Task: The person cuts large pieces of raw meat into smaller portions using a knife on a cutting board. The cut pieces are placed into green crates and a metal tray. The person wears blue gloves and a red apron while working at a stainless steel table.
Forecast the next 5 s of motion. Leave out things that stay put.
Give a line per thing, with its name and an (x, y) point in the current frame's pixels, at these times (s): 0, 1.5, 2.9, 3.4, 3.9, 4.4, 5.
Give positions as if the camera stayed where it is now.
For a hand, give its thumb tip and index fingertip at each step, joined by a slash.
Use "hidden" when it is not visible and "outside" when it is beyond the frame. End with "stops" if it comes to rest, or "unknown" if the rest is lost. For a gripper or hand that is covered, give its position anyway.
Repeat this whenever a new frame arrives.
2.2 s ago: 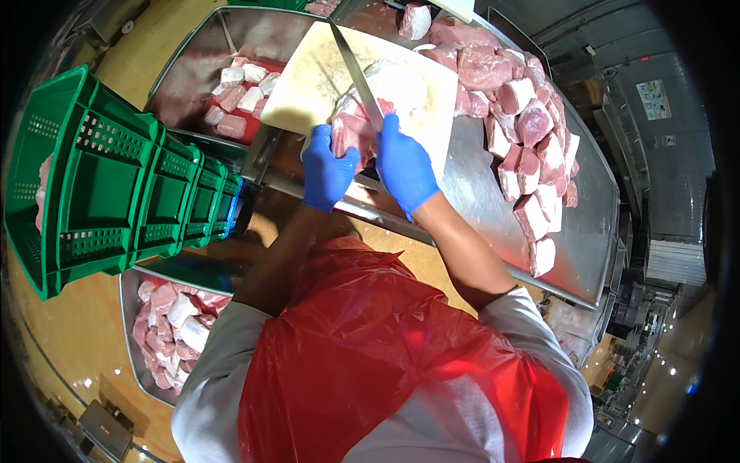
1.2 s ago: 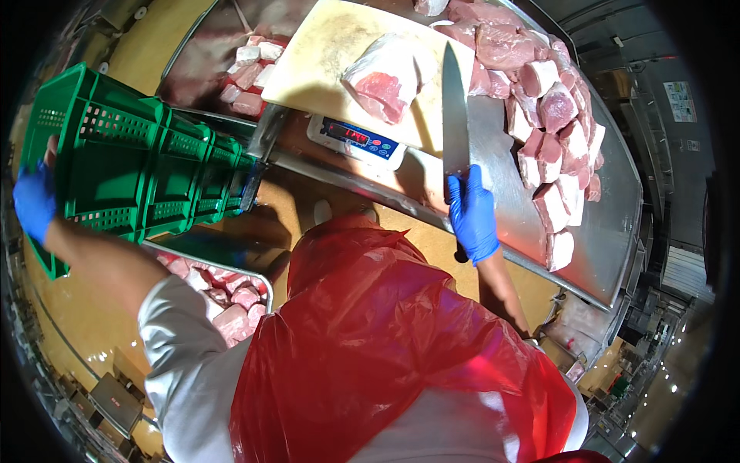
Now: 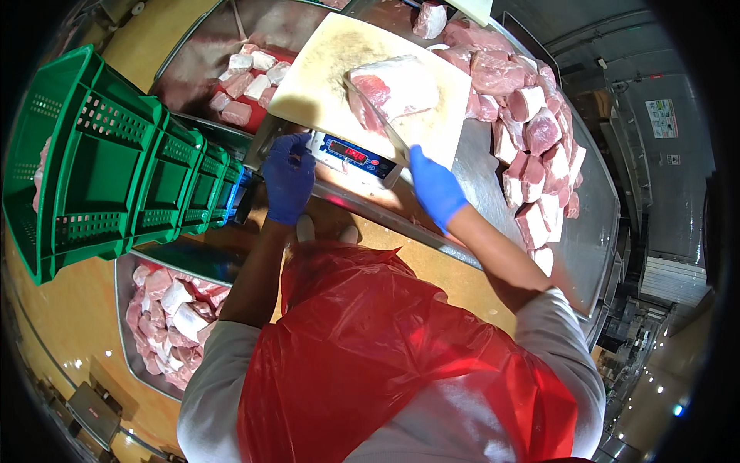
large butcher knife: (384, 122) (482, 160) (349, 64) (414, 163) (359, 119) (488, 159) (480, 137)
thin pork slice: hidden hidden hidden (347, 114) (344, 116) (25, 172) hidden
right hand: (415, 170)/(416, 156) (470, 203)/(476, 201) (359, 121)/(368, 110) (449, 223)/(451, 208) (381, 167)/(384, 157) (466, 205)/(468, 201) (460, 177)/(466, 172)

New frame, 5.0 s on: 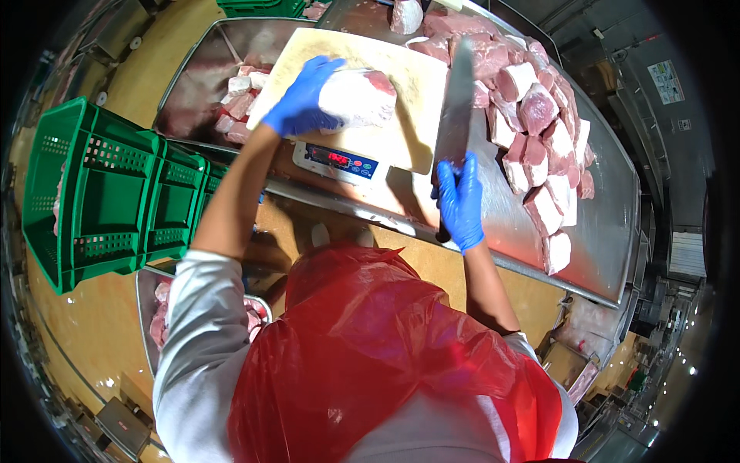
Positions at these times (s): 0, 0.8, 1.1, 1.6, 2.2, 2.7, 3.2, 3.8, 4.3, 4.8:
large butcher knife: (454, 122) (364, 142) (366, 117) (385, 158) (430, 101) (392, 82) (355, 126) (392, 108) (329, 105) (365, 124)
thin pork slice: hidden hidden (321, 126) (299, 134) (53, 197) hidden hidden hidden hidden hidden
thin pork slice: hidden hidden hidden hidden hidden hidden hidden (330, 114) (330, 120) (323, 132)
left hand: (338, 112)/(346, 66) (312, 136)/(309, 138) (336, 131)/(322, 122) (294, 148)/(284, 141) (136, 102)/(130, 81) (320, 119)/(317, 107) (264, 136)/(263, 126) (339, 108)/(329, 105) (329, 121)/(321, 126) (311, 136)/(302, 135)
right hand: (439, 166)/(446, 160) (403, 178)/(398, 160) (411, 174)/(406, 156) (437, 200)/(431, 181) (418, 133)/(424, 122) (381, 113)/(390, 106) (389, 173)/(394, 161) (407, 170)/(415, 157) (363, 147)/(368, 133) (406, 183)/(406, 163)

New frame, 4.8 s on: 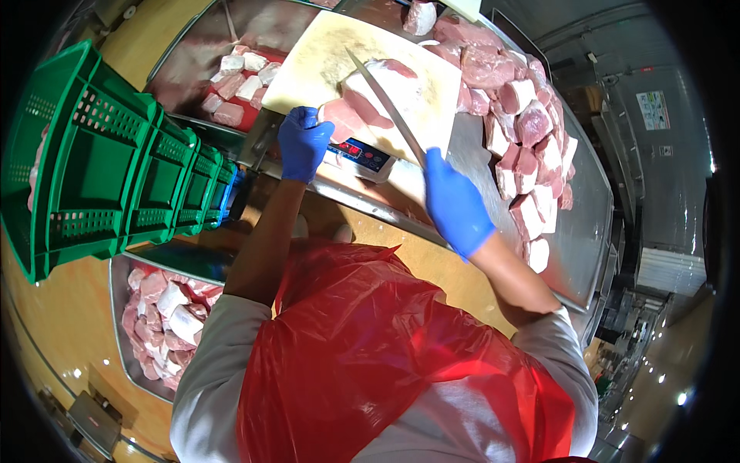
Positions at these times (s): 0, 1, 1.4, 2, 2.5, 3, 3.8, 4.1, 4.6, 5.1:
large butcher knife: (397, 118) (467, 154) (481, 127) (429, 133) (355, 98) (369, 85) (477, 142) (423, 107) (347, 92) (413, 116)
pork chunk with white fat cap: (379, 93) (379, 93) (400, 95) (378, 82) stops
thin pork slice: (341, 119) (17, 181) hidden hidden hidden hidden hidden hidden hidden hidden
right hand: (429, 181)/(432, 162) (459, 197)/(467, 191) (466, 174)/(477, 168) (433, 187)/(442, 179) (380, 149)/(387, 136) (392, 148)/(398, 130) (468, 180)/(472, 175) (438, 148)/(442, 144) (389, 116)/(391, 107) (443, 158)/(448, 153)

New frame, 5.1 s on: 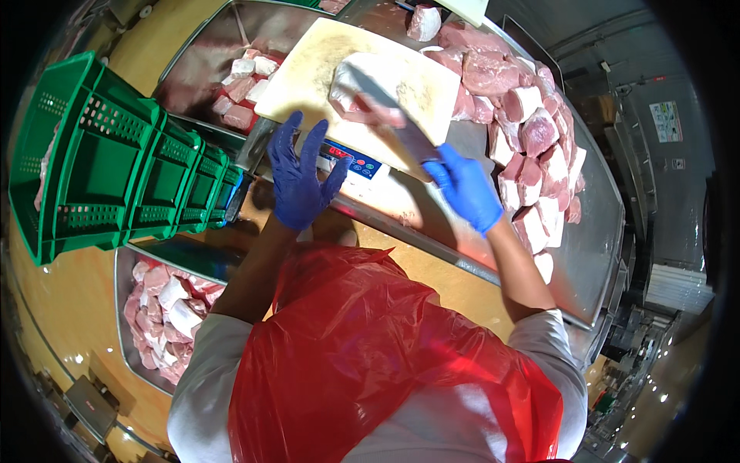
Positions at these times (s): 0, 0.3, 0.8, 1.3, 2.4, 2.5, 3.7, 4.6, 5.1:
large butcher knife: (400, 123) (333, 190) (402, 93) (462, 53) (505, 341) (505, 342) (506, 217) (397, 183) (331, 130)
pork chunk with white fat cap: (369, 90) (369, 90) (352, 86) (182, 66) hidden hidden hidden hidden hidden
thick pink pork loin chunk: hidden hidden hidden hidden (531, 118) (530, 117) (354, 95) stops
left hand: (338, 156)/(327, 128) (195, 105)/(191, 87) unknown
right hand: (430, 166)/(437, 160) (387, 206)/(393, 194) (407, 88)/(397, 87) (451, 71)/(438, 64) (495, 340)/(491, 338) (496, 342)/(491, 339) (485, 244)/(478, 242) (472, 240)/(469, 225) (374, 179)/(373, 161)

